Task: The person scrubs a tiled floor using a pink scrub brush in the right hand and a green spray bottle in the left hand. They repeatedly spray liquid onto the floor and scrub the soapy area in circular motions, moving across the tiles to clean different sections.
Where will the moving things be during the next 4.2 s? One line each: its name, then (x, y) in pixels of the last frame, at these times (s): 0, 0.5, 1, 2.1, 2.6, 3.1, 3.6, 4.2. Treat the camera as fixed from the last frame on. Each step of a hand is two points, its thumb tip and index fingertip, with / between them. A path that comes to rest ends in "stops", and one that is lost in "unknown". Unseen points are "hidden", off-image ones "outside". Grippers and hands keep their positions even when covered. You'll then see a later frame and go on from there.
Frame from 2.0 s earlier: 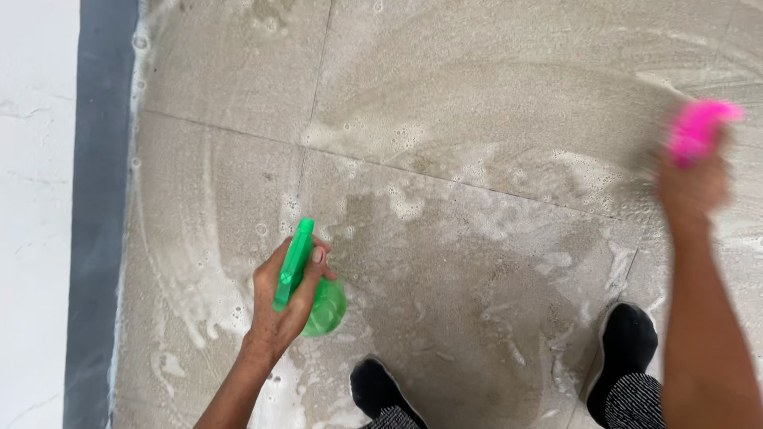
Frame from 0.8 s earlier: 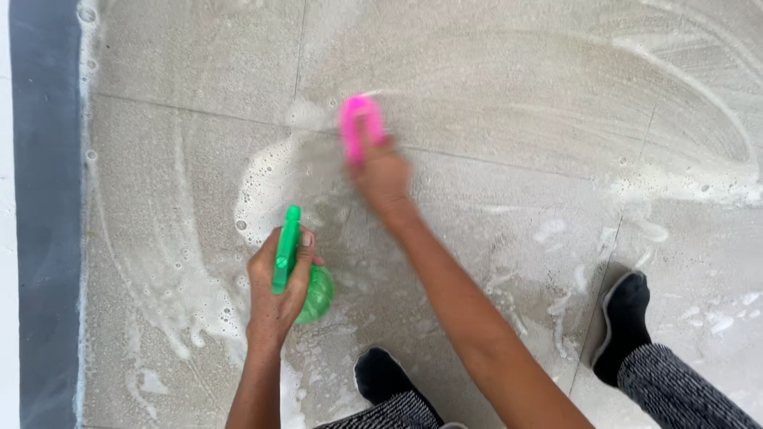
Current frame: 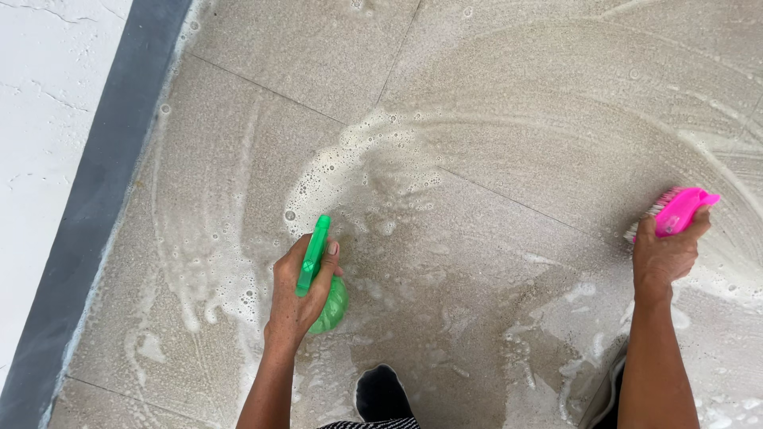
pink scrub brush: (680, 212) (661, 198) (667, 196) (663, 196) (441, 128) (276, 268) (387, 91) (283, 210)
green spray bottle: (321, 280) (317, 280) (313, 287) (314, 294) (231, 324) (233, 330) (198, 353) (130, 403)
left hand: (337, 247)/(337, 249) (334, 246)/(333, 249) (330, 252)/(330, 260) (330, 260)/(332, 262) (231, 283)/(237, 284) (233, 289)/(239, 290) (196, 312)/(208, 312) (116, 368)/(136, 361)
right hand: (652, 222)/(707, 209) (631, 214)/(684, 201) (638, 213)/(686, 199) (631, 213)/(682, 200) (430, 151)/(445, 114) (296, 293)/(274, 276) (391, 123)/(391, 75) (307, 221)/(291, 192)

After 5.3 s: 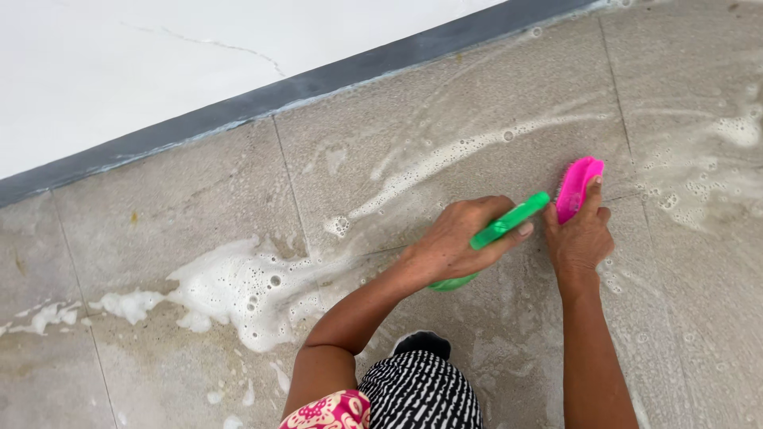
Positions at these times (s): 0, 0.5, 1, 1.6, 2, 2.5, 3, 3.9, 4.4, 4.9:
pink scrub brush: (576, 188) (628, 149) (368, 161) (281, 166) (741, 109) (462, 217) (411, 265) outside (560, 135) outside
green spray bottle: (483, 242) (401, 219) (323, 196) (300, 194) (314, 198) (397, 196) (432, 201) (480, 221) (498, 232) (469, 216)
left hand: (527, 236)/(511, 236) (432, 199)/(424, 207) (340, 165)/(341, 171) (315, 162)/(314, 160) (331, 164)/(331, 170) (426, 170)/(423, 178) (464, 178)/(454, 182) (515, 203)/(504, 205) (534, 215)/(520, 218) (499, 200)/(487, 206)
right hand: (550, 206)/(605, 179) (589, 164)/(643, 141) (386, 177)/(385, 159) (304, 179)/(298, 148) (690, 120)/(758, 98) (464, 249)/(463, 219) (409, 275)/(411, 247) outside (545, 162)/(578, 131) outside

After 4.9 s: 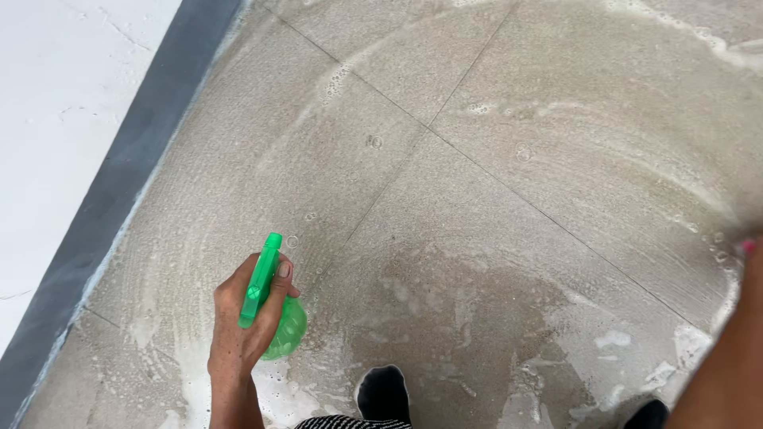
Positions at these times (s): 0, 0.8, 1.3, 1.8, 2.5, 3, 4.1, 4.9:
pink scrub brush: (749, 247) (697, 249) (509, 199) outside outside hidden outside outside
green spray bottle: (272, 302) (316, 254) (475, 333) (673, 426) outside outside outside outside
left hand: (287, 265)/(289, 270) (341, 217)/(340, 223) (523, 302)/(504, 298) (710, 403)/(677, 395) outside outside outside outside
right hand: (744, 220)/outside (655, 251)/(734, 260) (514, 221)/(512, 180) outside outside unknown

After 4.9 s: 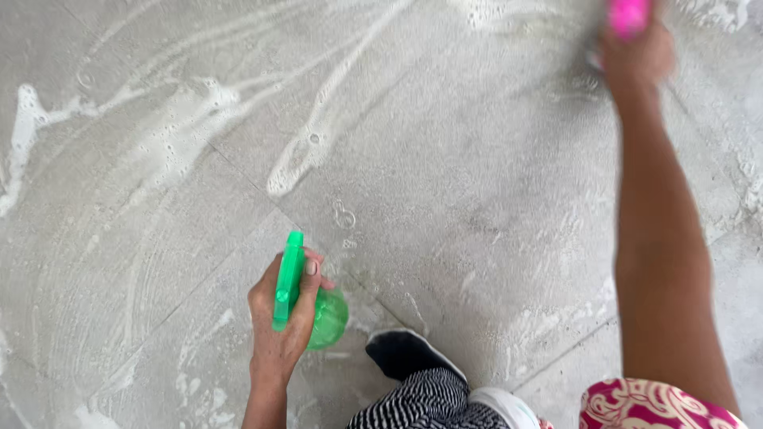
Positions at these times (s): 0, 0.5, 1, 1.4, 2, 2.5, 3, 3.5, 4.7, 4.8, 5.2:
pink scrub brush: (627, 17) outside (355, 88) (325, 91) (223, 212) (156, 291) outside (294, 156) (263, 304) (250, 394) (376, 257)
green spray bottle: (305, 299) (248, 347) (195, 378) (197, 389) (204, 414) (180, 428) (223, 393) (207, 380) outside outside outside
left hand: (313, 263)/(317, 266) (242, 308)/(252, 310) (178, 342)/(194, 337) (175, 354)/(192, 350) (176, 390)/(196, 382) (147, 408)/(166, 398) (204, 361)/(219, 355) (199, 338)/(210, 343) outside outside outside
right hand: (602, 37)/(651, 15) outside (375, 114)/(364, 87) (338, 117)/(334, 75) unknown

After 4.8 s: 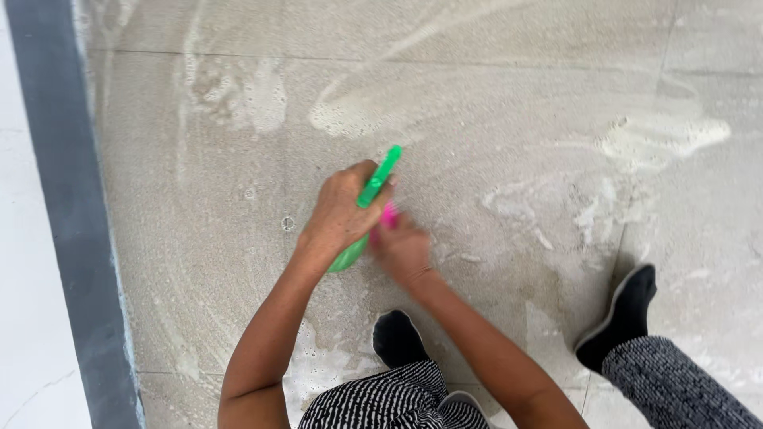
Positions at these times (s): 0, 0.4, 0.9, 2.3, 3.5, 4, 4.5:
pink scrub brush: (385, 220) (678, 199) (596, 170) (635, 91) (306, 94) (258, 182) (148, 342)
green spray bottle: (364, 211) (373, 242) (385, 235) (270, 249) (192, 303) (162, 353) (130, 396)
left hand: (394, 187)/(378, 195) (408, 218)/(394, 224) (416, 216)/(400, 218) (284, 212)/(281, 225) (191, 266)/(199, 275) (152, 315)/(166, 319) (108, 359)/(130, 356)
right hand: (389, 231)/(395, 211) (629, 192)/(690, 183) (569, 185)/(611, 162) (612, 94)/(681, 61) (320, 133)/(307, 94) (297, 186)/(271, 167) (173, 324)/(149, 324)

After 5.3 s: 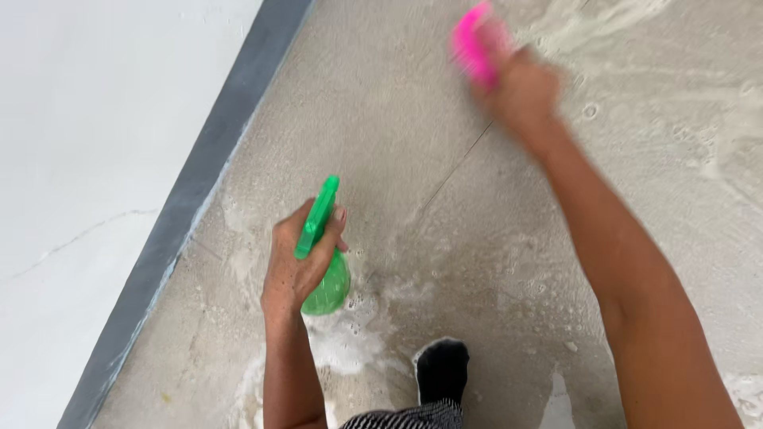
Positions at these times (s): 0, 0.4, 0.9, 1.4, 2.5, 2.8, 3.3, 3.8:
pink scrub brush: (478, 45) (407, 216) (432, 222) (424, 235) (736, 173) (650, 165) (599, 196) outside
green spray bottle: (322, 249) (373, 232) (397, 225) (385, 223) (458, 230) (495, 211) (600, 290) (617, 368)
left hand: (343, 211)/(341, 218) (400, 203)/(391, 204) (428, 199)/(418, 203) (415, 193)/(399, 205) (503, 206)/(483, 218) (546, 190)/(525, 200) (660, 286)/(624, 280) (674, 352)/(639, 345)
right hand: (472, 81)/(481, 25) (406, 222)/(392, 195) (436, 228)/(412, 201) (435, 246)/(402, 224) (683, 176)/outside (620, 185)/(684, 161) (574, 217)/(623, 186) outside

